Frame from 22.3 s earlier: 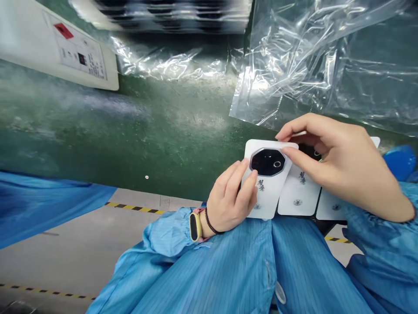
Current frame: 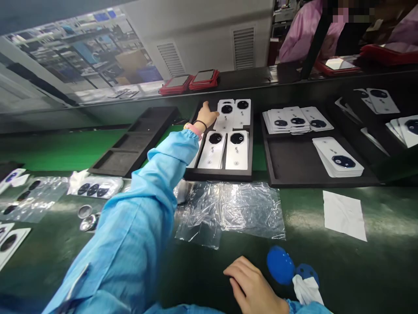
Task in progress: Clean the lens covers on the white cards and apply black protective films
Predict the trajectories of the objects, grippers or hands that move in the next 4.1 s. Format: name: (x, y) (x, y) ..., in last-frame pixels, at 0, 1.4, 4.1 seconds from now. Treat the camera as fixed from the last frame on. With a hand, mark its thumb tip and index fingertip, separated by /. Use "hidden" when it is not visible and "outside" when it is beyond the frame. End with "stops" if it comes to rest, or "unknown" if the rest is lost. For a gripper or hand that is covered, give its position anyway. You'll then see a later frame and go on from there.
flat clear plastic bag: (251, 209) (227, 209) hidden
right hand: (234, 278)/(220, 279) (202, 238)/(214, 207) (291, 313)/(279, 292)

